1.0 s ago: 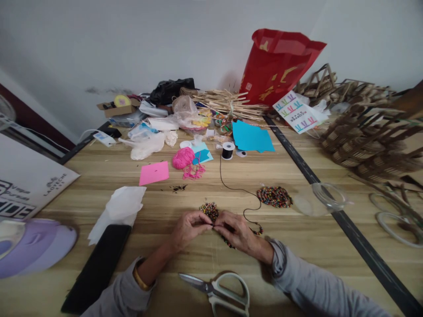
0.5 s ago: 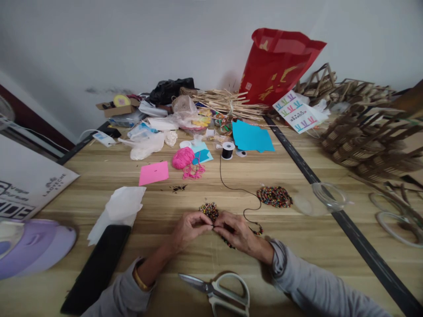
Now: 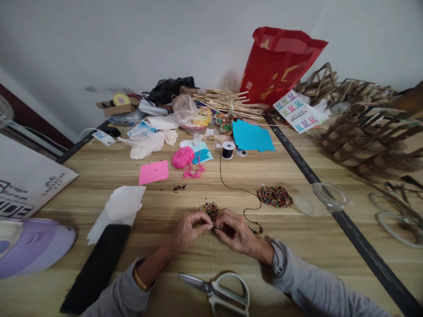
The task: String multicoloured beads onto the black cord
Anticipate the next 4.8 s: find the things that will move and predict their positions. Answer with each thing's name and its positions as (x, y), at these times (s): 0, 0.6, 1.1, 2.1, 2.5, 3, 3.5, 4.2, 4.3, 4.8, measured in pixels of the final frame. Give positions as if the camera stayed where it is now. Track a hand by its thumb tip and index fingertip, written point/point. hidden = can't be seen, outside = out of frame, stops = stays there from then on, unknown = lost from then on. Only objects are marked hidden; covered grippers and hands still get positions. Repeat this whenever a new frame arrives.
left hand: (212, 227)/(211, 228) (210, 224)/(209, 226) (211, 225)/(210, 227) (198, 210)/(198, 212) (196, 221)/(197, 220) (200, 221)/(201, 224) (201, 223)/(200, 224) (207, 229)/(205, 231) (208, 230)/(206, 232) (213, 230)/(213, 232)
right hand: (217, 230)/(216, 231) (215, 234)/(214, 229) (216, 229)/(216, 229) (219, 223)/(218, 227) (218, 220)/(218, 222) stops

